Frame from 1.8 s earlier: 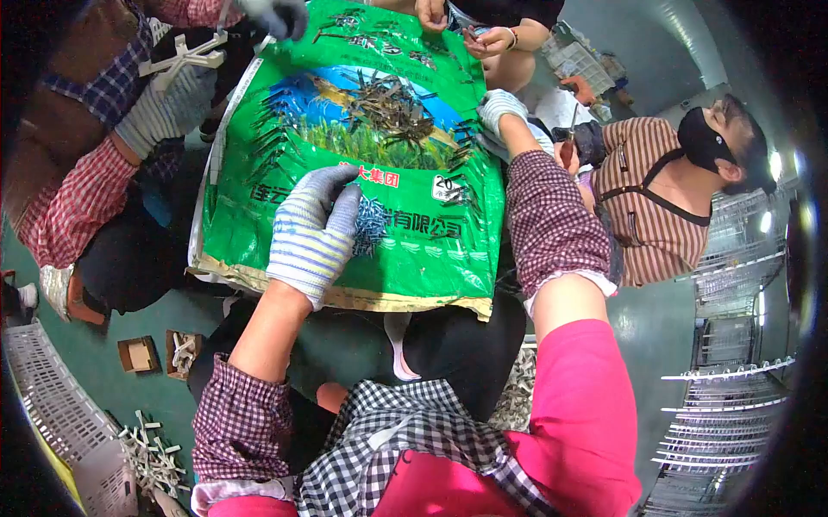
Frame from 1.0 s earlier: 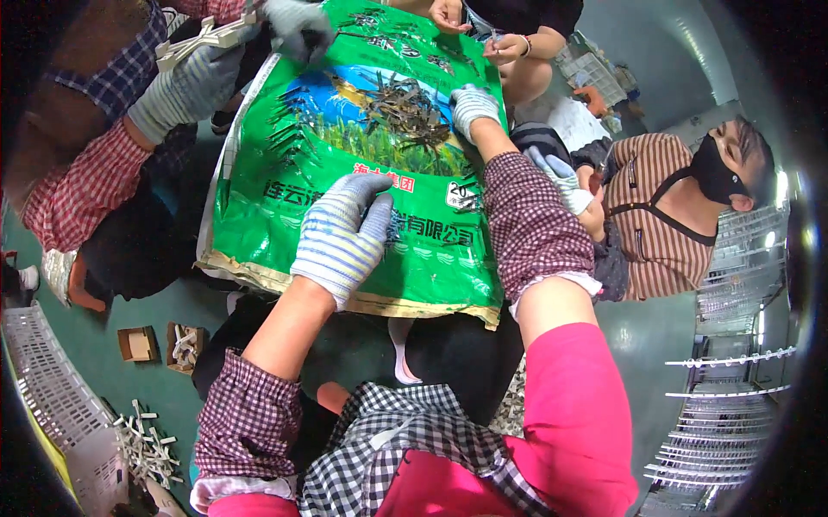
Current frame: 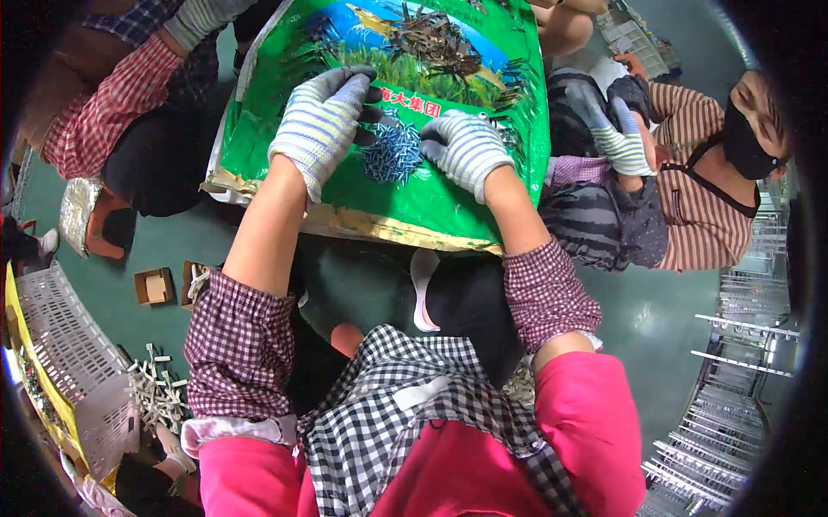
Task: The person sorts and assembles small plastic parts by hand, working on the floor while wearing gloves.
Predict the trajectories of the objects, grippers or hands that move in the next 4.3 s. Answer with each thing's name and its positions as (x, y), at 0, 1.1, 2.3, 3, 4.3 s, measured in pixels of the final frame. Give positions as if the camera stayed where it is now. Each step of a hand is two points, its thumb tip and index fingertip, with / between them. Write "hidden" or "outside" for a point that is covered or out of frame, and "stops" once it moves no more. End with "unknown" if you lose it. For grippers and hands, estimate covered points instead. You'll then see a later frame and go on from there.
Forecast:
small dark metal strip: (376, 119) (411, 125) hidden (426, 122) (408, 83)
left hand: (366, 76)/(376, 73) (411, 102)/(420, 100) (439, 123)/(431, 106) (423, 120)/(427, 100) (411, 100)/(394, 57)
right hand: (425, 146)/(430, 139) (419, 135)/(413, 123) (426, 138)/(427, 117) (426, 126)/(424, 106) (427, 82)/(424, 77)

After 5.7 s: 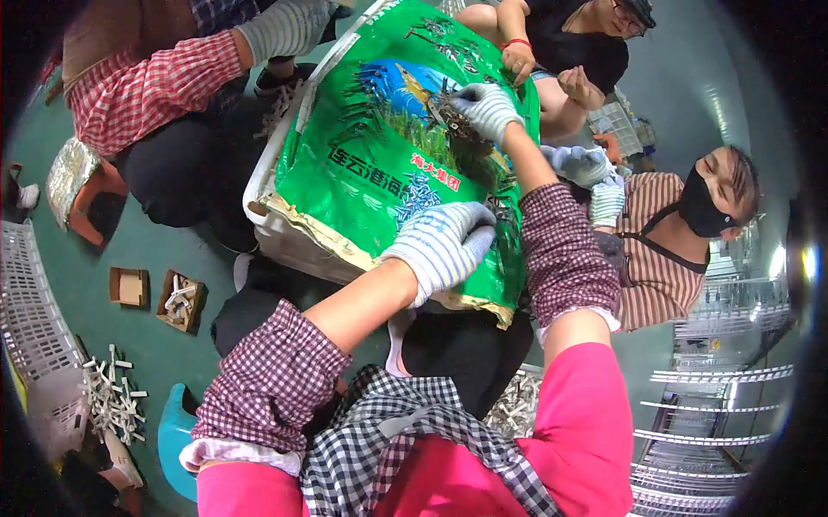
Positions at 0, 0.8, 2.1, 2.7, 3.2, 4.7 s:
small dark metal strip: hidden (461, 161) (434, 169) (432, 172) (433, 170) (419, 166)
left hand: (488, 233)/(486, 223) (462, 166)/(458, 141) (430, 134)/(430, 130) (428, 135)/(431, 132) (429, 134)/(433, 130) (421, 133)/(427, 129)
right hand: (449, 102)/(455, 98) (451, 174)/(447, 178) (450, 188)/(444, 180) (439, 179)/(441, 174) (436, 186)/(434, 176) (421, 160)/(422, 157)

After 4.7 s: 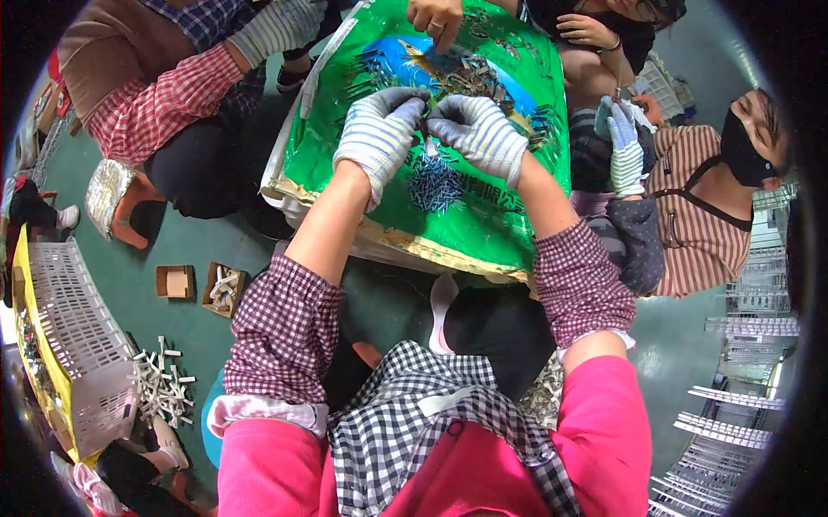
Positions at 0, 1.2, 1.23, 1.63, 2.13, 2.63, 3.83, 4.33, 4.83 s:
small dark metal strip: hidden hidden hidden hidden hidden hidden hidden (459, 142) (424, 152)
left hand: (421, 100)/(429, 96) (415, 104)/(420, 100) (415, 104)/(420, 100) (421, 102)/(428, 96) (424, 113)/(425, 98) (427, 140)/(425, 128) (463, 140)/(456, 134) (448, 116)/(445, 107) (411, 124)/(414, 116)
right hand: (431, 128)/(434, 125) (424, 126)/(427, 120) (424, 126)/(427, 120) (426, 125)/(427, 118) (454, 111)/(454, 107) (554, 92)/(559, 91) (470, 97)/(473, 98) (471, 143)/(476, 157) (461, 166)/(460, 155)

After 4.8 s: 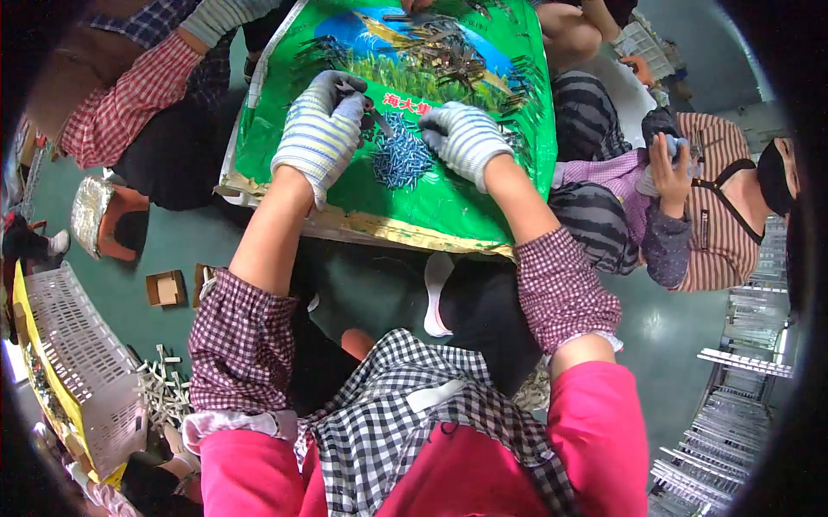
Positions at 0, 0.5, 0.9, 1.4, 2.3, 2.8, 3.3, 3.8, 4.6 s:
small dark metal strip: (382, 123) (396, 137) (402, 146) (410, 123) hidden hidden hidden hidden hidden
small dark metal strip: hidden hidden hidden hidden hidden hidden hidden (417, 49) (248, 67)
left hand: (363, 95)/(366, 87) (385, 106)/(390, 99) (396, 121)/(403, 106) (401, 118)/(407, 105) (411, 149)/(407, 132) (423, 168)/(415, 156) (435, 167)/(429, 158) (405, 112)/(379, 69) (199, 67)/(215, 62)
right hand: (431, 134)/(429, 123) (408, 130)/(407, 123) (410, 133)/(410, 123) (414, 121)/(417, 104) (346, 24)/(346, 11) (384, 1)/outside (405, 23)/(413, 21) (438, 53)/(431, 51) (303, 36)/(325, 24)

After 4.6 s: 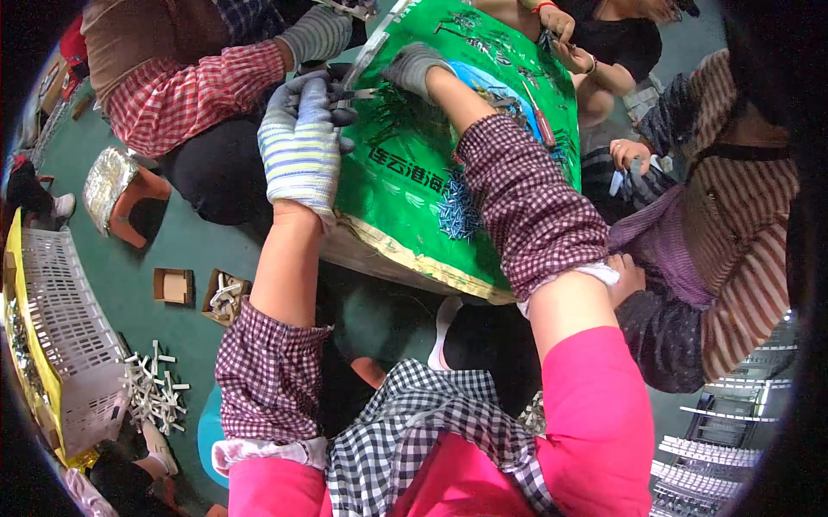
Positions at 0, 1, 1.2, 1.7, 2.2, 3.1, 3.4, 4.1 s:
small dark metal strip: (361, 94) (437, 162) (450, 162) (446, 159) (450, 170) (463, 179) (460, 186) (459, 179)
left hand: (317, 78)/(326, 77) (435, 134)/(434, 127) (441, 136)/(446, 132) (435, 133)/(443, 127) (446, 140)/(450, 134) (460, 151)/(463, 147) (458, 157)/(465, 154) (460, 159)/(464, 153)
right hand: (377, 72)/(394, 65) (469, 186)/(470, 177) (467, 176)/(470, 174) (475, 167)/(473, 158) (466, 160)/(466, 156) (472, 171)/(467, 160) (465, 173)/(461, 164) (457, 169)/(454, 163)

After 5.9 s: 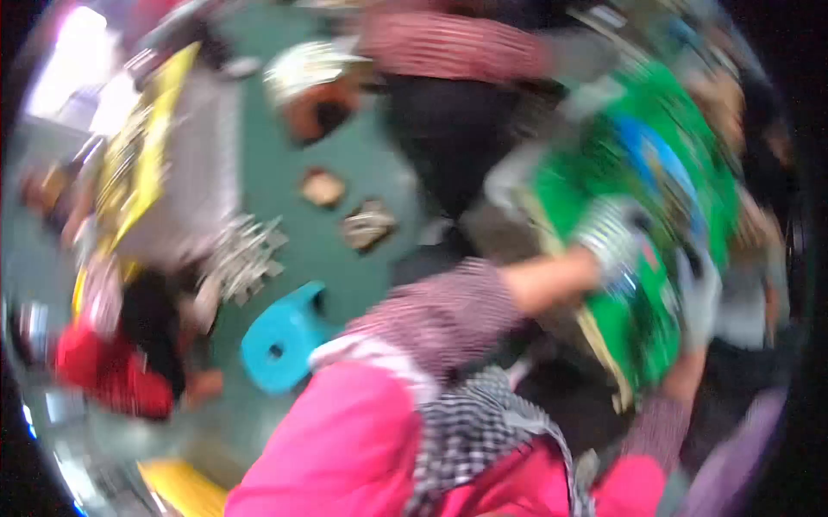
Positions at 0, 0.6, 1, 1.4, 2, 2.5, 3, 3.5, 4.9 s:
small dark metal strip: hidden (639, 291) (641, 292) (645, 293) (649, 250) (650, 215) (648, 192) hidden hidden
metal strip with blue screw: hidden hidden (643, 123) (638, 133) (637, 150) hidden hidden hidden hidden
left hand: (648, 249)/(652, 239) (650, 273)/(655, 266) (649, 273)/(654, 267) (651, 275)/(656, 268) (653, 280)/(659, 272) (644, 190)/(652, 192) (661, 212)/(643, 182) (661, 221)/(652, 201) (650, 194)/(642, 186)
right hand: (686, 261)/(691, 244) (640, 132)/(649, 148) (652, 130)/(655, 135) (645, 150)/(649, 145) (644, 164)/(646, 158) (668, 193)/(664, 187) (657, 195)/(657, 190) (642, 139)/(647, 139) (658, 213)/(659, 208)

